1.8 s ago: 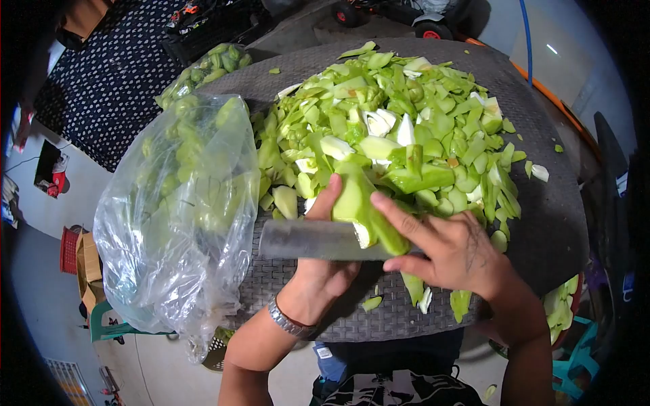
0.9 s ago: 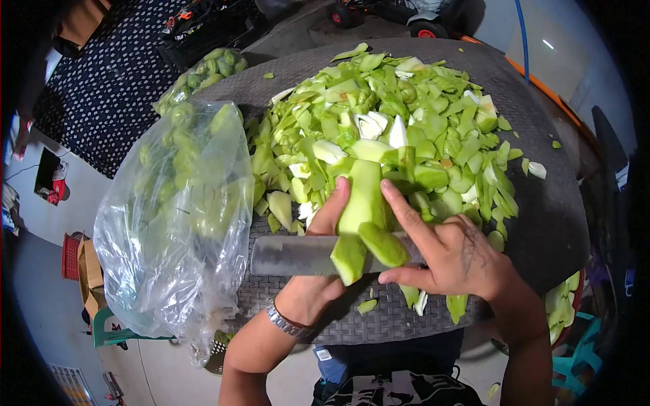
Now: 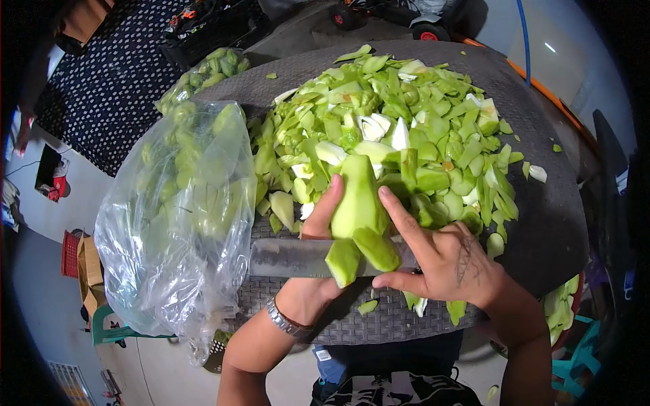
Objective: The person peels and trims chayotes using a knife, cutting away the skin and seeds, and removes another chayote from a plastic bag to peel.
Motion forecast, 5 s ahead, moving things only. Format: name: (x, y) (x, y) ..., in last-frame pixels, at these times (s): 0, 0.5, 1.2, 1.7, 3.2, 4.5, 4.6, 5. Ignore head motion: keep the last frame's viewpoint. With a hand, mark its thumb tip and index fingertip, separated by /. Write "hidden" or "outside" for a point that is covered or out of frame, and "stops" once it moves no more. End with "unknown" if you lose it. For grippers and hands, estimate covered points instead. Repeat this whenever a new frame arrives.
large kitchen knife: (323, 258) (404, 135) (350, 231) (378, 169) (463, 108) (380, 296) (379, 294) (366, 308)
peeled chayote: (359, 206) (357, 209) (368, 215) (370, 225) (348, 202) (382, 261) (379, 260) (375, 270)
left hand: (331, 177)/(379, 173) (321, 173)/(365, 177) (340, 183)/(381, 188) (344, 184)/(388, 197) (316, 167)/(352, 171) (350, 228)/(372, 225) (346, 230)/(368, 226) (341, 239)/(358, 228)
right hand: (377, 281)/(387, 186) (433, 188)/(447, 143) (389, 257)/(406, 162) (421, 209)/(438, 143) (491, 141)/(482, 140) (408, 350)/(417, 271) (407, 351)/(415, 270) (395, 355)/(407, 271)

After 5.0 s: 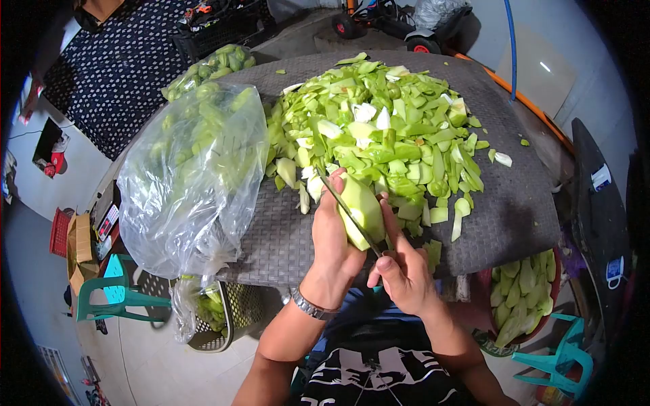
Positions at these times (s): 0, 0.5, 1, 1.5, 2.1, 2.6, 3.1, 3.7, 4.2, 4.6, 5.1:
large kitchen knife: (355, 223) (357, 226) (358, 221) (379, 244) (389, 236) (398, 239) (387, 208) (432, 164) (376, 241) (356, 266) (378, 196)
peeled chayote: (362, 212) (358, 215) (360, 211) (375, 239) (381, 241) (388, 229) (378, 208) stops
peeled chayote half: hidden hidden hidden hidden hidden hidden (371, 253) (391, 253) (369, 256) (383, 252) (388, 272)
left hand: (337, 175)/(349, 171) (306, 188)/(340, 167) (387, 237)/(319, 182) (346, 257)/(356, 224) (373, 258)/(384, 222) (388, 252)/(394, 221) (376, 284)/(383, 234) (399, 285)/(395, 232) (384, 267)/(375, 237) (386, 273)/(386, 249) (407, 282)/(384, 261)
right hand: (381, 256)/(387, 203) (379, 259)/(386, 207) (381, 259)/(388, 219) (393, 252)/(409, 231) (396, 246)/(408, 231) (389, 254)/(413, 234) (407, 225)/(423, 244) (433, 215)/(453, 202) (384, 279)/(412, 225) (377, 289)/(386, 224) (401, 229)/(410, 210)

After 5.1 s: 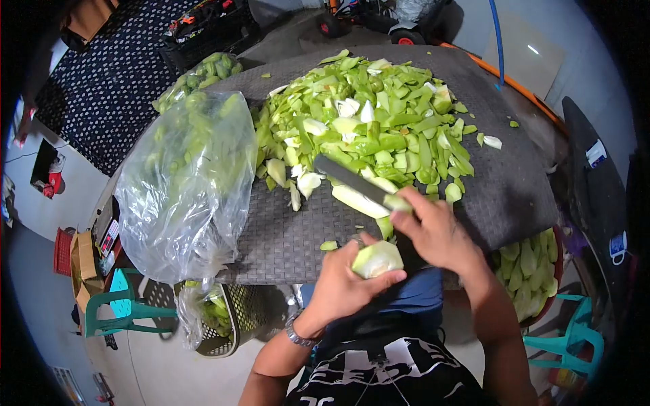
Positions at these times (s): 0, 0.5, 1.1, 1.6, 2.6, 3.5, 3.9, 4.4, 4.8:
large kitchen knife: (364, 187) (394, 143) (366, 193) (368, 162) (402, 179) (377, 262) (378, 251) (370, 247) (410, 233)
peeled chayote: (364, 199) (375, 198) (381, 193) (389, 222) (359, 210) (348, 212) (355, 223) (348, 211) (341, 203)
peeled chayote half: (377, 260) (294, 218) stops
left hand: (399, 269)/(376, 251) (373, 214)/(370, 170) (385, 215)/(390, 192) (409, 246)/(388, 221) (330, 188)/(365, 184) (304, 192)/(342, 185) (303, 207)/(343, 199) (304, 203)/(340, 188) (306, 183)/(330, 158)
right hand: (389, 217)/(397, 198) (427, 151)/(428, 152) (381, 221)/(403, 165) (394, 185)/(404, 172) (429, 216)/(410, 224) (393, 290)/(417, 276) (393, 278)/(414, 268) (382, 282)/(392, 275) (421, 272)/(417, 255)

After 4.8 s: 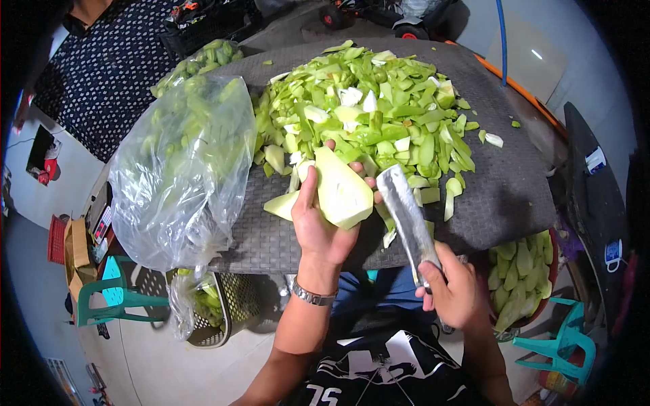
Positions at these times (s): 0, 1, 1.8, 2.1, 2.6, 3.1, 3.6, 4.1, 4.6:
large kitchen knife: (411, 225) (394, 242) (379, 248) (377, 237) (373, 221) (405, 211) (393, 227) (447, 202) (483, 244)
peeled chayote: (342, 191) (361, 202) (340, 192) (337, 183) (346, 193) (350, 191) (343, 189) (397, 201) (467, 218)
left hand: (306, 169)/(332, 145) (336, 178)/(356, 157) (300, 174)/(336, 161) (297, 166)/(331, 154) (298, 186)/(340, 167) (315, 170)/(345, 158) (323, 167)/(344, 158) (398, 197)/(406, 181) (479, 230)/(468, 196)
right hand: (422, 266)/(417, 249) (401, 277)/(405, 273) (404, 282)/(403, 250) (403, 269)/(402, 236) (397, 252)/(399, 220) (420, 237)/(410, 250) (414, 257)/(422, 261) (416, 242)/(420, 227) (486, 223)/(474, 218)

